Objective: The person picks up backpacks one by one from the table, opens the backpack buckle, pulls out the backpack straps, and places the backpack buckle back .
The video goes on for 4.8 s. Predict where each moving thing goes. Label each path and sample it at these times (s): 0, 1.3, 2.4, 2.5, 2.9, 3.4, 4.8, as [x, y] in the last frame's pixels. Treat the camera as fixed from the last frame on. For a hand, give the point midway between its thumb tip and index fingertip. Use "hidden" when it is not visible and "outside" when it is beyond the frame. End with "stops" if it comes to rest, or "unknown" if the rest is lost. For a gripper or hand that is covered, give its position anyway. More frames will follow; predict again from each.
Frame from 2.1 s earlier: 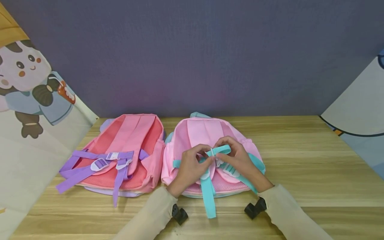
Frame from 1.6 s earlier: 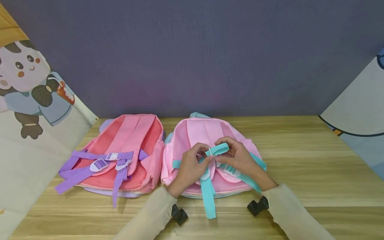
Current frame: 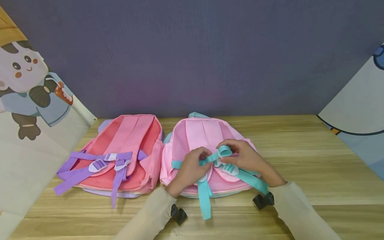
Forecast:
right hand: [220, 156] [218, 157] [229, 158] [230, 158] [234, 158] [239, 156] [249, 159]

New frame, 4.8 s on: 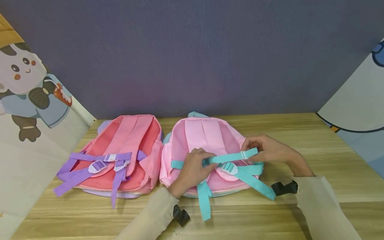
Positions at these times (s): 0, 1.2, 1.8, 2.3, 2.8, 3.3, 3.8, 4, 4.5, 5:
light pink backpack with teal straps: [209, 157] [208, 157] [208, 157] [210, 158] [219, 158] [252, 158] [280, 156] [288, 154] [286, 155] [284, 155]
coral pink backpack with purple straps: [121, 157] [121, 157] [121, 157] [121, 156] [133, 157] [163, 158] [191, 158] [201, 158] stops
left hand: [220, 163] [165, 150] [114, 144] [92, 150] [107, 155] [138, 159] [164, 165] [173, 167] [171, 167] [176, 159]
right hand: [248, 158] [234, 149] [181, 152] [148, 172] [162, 173] [198, 172] [228, 170] [238, 168] [236, 167] [219, 154]

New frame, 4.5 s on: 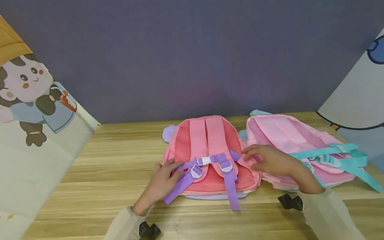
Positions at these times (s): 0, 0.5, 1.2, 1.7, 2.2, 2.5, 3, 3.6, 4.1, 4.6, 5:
left hand: [183, 168] [188, 160] [204, 166] [205, 166] [206, 167] [206, 166] [205, 162] [205, 160] [204, 156] [200, 155] [201, 161]
right hand: [248, 165] [230, 153] [208, 164] [211, 165] [213, 164] [213, 164] [214, 160] [204, 158] stops

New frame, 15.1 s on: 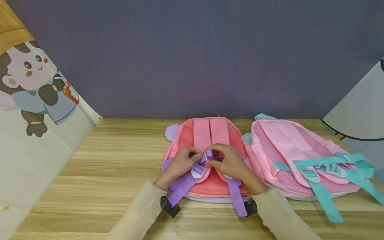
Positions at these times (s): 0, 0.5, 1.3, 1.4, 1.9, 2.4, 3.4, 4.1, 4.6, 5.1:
right hand: [206, 159] [206, 159] [206, 159] [206, 158] [207, 158] [206, 159] [207, 158] [208, 157] [211, 154] [220, 145]

